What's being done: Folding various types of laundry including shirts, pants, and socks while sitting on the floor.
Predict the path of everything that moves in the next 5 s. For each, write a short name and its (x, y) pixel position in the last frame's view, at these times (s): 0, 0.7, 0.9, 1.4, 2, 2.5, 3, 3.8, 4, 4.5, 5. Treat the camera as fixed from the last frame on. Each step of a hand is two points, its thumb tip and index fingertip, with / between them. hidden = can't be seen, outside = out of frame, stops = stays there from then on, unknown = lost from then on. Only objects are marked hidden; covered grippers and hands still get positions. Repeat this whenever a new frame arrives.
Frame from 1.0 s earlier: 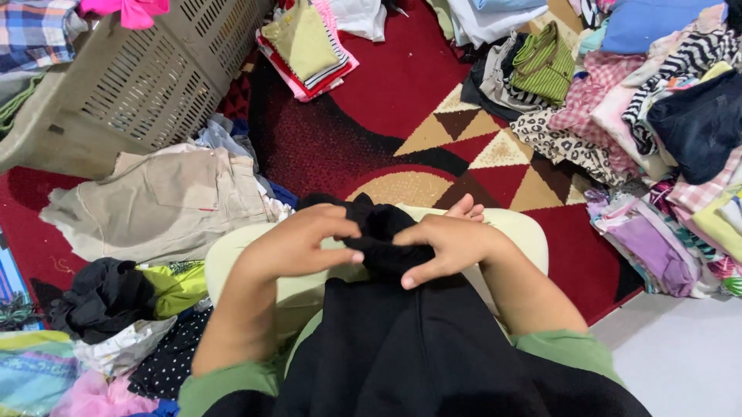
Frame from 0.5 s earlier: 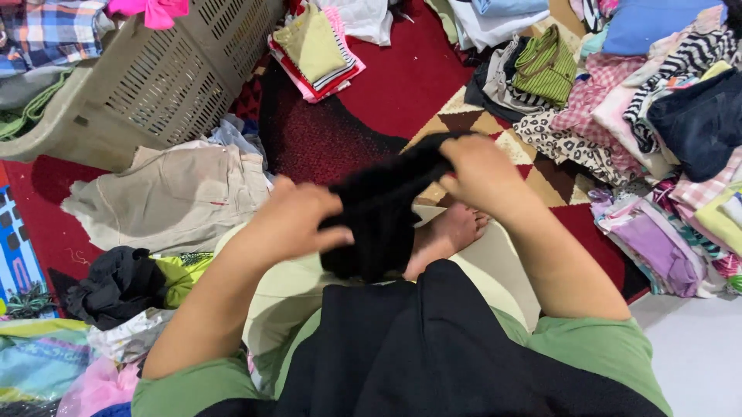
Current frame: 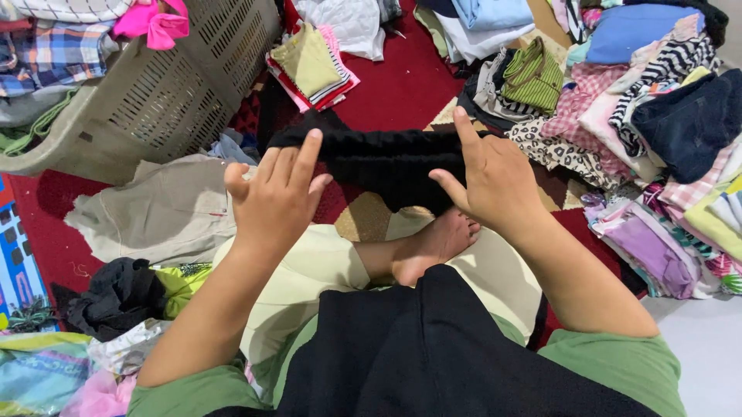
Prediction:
small black shorts: (388, 164) (394, 187) (393, 192) (347, 211) (325, 207) (361, 206) (382, 164) (381, 156) (382, 81) (378, 174) (377, 169)
left hand: (326, 170)/(316, 131) (311, 176)/(307, 180) (306, 180)/(306, 180) (275, 181)/(273, 186) (284, 191)/(281, 198) (270, 234)/(264, 193) (376, 157)/(375, 136) (342, 102)/(360, 81) (341, 97)/(356, 55) (358, 234)/(368, 223) (349, 193)/(325, 182)
right hand: (433, 171)/(458, 106) (502, 147)/(504, 140) (485, 164)/(486, 162) (462, 198)/(468, 188) (361, 237)/(364, 218) (465, 223)/(479, 213) (388, 171)/(397, 155) (408, 120)/(398, 95) (417, 92)/(406, 57) (406, 228)/(397, 218) (399, 182)/(419, 163)

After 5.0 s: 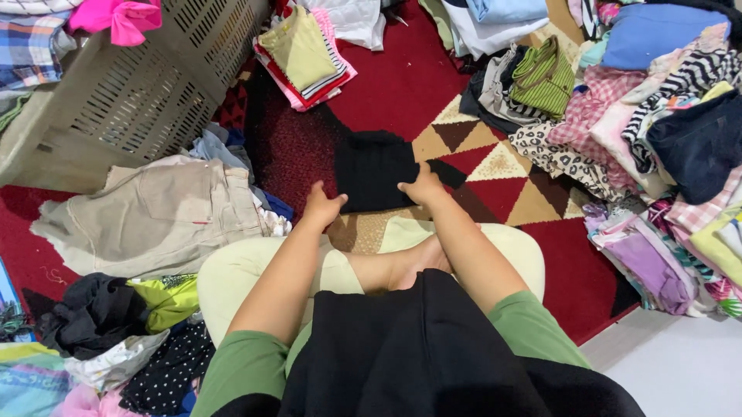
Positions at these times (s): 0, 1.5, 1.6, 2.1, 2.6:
small black shorts: (376, 171) (575, 46) (556, 73) (554, 74) (551, 71)
left hand: (346, 196)/(321, 183) (367, 215)/(318, 185) stops
right hand: (399, 185)/(420, 164) (599, 49)/(601, 40) (580, 77)/(614, 66) (507, 96)/(551, 70) (460, 150)/(491, 136)

